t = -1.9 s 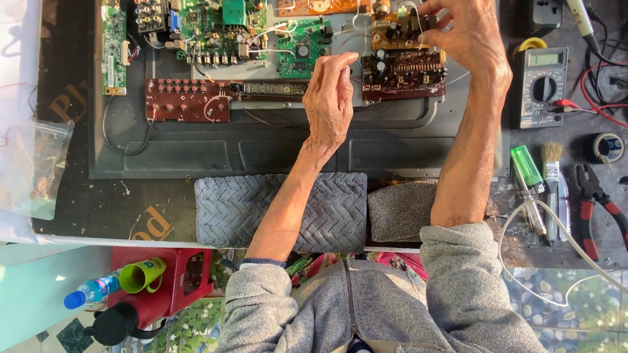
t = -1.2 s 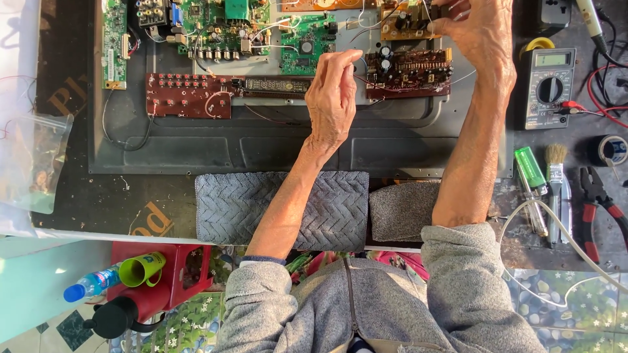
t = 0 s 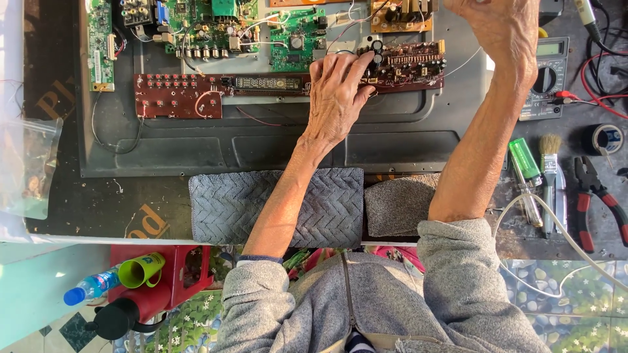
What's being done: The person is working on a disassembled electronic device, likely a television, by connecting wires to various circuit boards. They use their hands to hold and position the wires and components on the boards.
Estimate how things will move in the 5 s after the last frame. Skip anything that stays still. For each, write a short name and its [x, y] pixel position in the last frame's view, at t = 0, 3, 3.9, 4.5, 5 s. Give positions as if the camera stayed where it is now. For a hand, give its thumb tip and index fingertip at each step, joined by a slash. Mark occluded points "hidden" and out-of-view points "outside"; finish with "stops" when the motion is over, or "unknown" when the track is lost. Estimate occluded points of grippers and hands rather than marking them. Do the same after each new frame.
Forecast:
thin white wire: hidden [459, 10] outside outside outside
left hand: [372, 87]/[372, 54] [367, 67]/[374, 62] stops

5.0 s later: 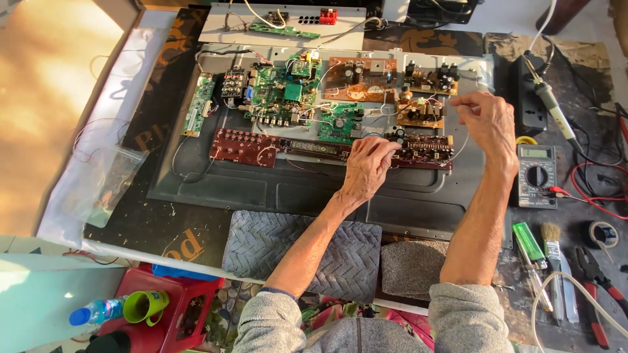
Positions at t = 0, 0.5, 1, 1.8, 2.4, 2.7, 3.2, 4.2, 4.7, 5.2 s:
left hand: [393, 150]/[399, 146] [394, 151]/[399, 145] [394, 150]/[399, 145] [395, 149]/[402, 142] [395, 149]/[403, 142] [396, 150]/[404, 143] [407, 157]/[411, 147] [411, 154]/[414, 146] stops
right hand: [461, 109]/[451, 105] [459, 111]/[445, 105] [450, 117]/[440, 108] [449, 113]/[444, 106] [448, 111]/[445, 103] [450, 111]/[446, 101] [453, 110]/[450, 102] unknown

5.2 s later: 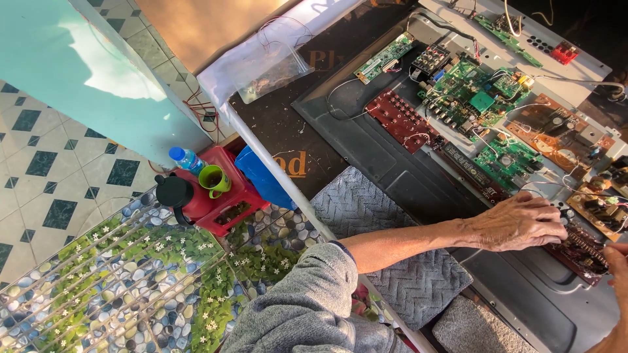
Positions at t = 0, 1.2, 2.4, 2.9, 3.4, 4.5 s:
right hand: [604, 248]/[605, 246] [607, 261]/[613, 256] [619, 279]/[619, 274] [618, 279]/[620, 274] [613, 281]/[616, 275] outside

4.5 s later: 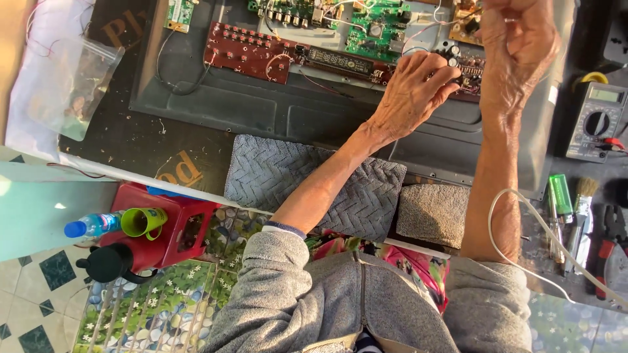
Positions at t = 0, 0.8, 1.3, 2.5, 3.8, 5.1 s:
thin white wire: hidden outside outside [452, 17] [444, 22] [441, 26]
left hand: [456, 84]/[454, 76] [448, 77]/[448, 77] [413, 3]/[415, 11] outside outside unknown
right hand: [492, 5]/[489, 9] outside outside outside outside outside

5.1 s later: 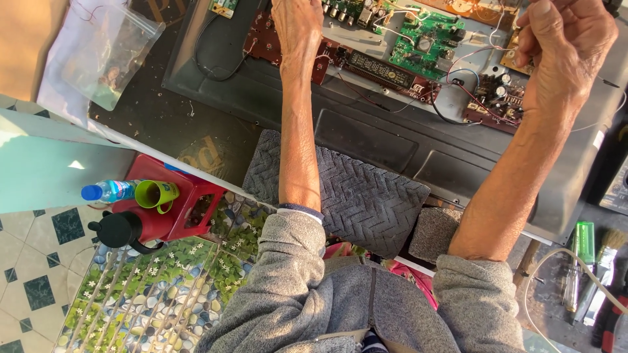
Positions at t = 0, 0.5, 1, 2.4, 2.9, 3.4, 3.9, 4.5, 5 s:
thin white wire: [502, 49] [512, 48] [521, 44] [533, 43] [533, 46] [531, 45] [527, 43] [519, 45] [513, 48]
thin black wire: hidden hidden hidden outside [313, 14] [316, 5] hidden hidden hidden
right hand: outside/[533, 7] outside/[540, 9] outside outside [580, 2]/outside outside outside outside [561, 4]/outside

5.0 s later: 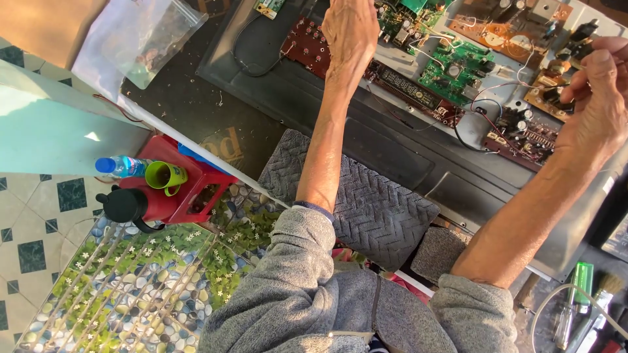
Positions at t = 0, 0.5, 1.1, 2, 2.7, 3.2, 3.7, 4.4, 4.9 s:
thin white wire: [543, 87] [546, 86] [549, 86] [555, 84] [554, 86] [563, 87] [567, 89] [563, 90] [559, 91]
thin black wire: hidden hidden [366, 2] [372, 1] outside outside [378, 9] [375, 5] [366, 14]
left hand: outside [347, 10]/[350, 5] [354, 8]/[357, 1] [354, 6]/[360, 5] [356, 3]/[363, 5] [363, 6]/[369, 3] [366, 14]/[364, 17] [359, 10]/[363, 15] [360, 24]/[353, 33]
right hand: [595, 53]/[596, 46] [601, 51]/[599, 45] [598, 46]/[600, 44] [600, 44]/[599, 42] [603, 43]/[601, 42] [612, 44]/[609, 42] [623, 47]/[616, 43] [616, 48]/[608, 46] [605, 48]/[603, 46]

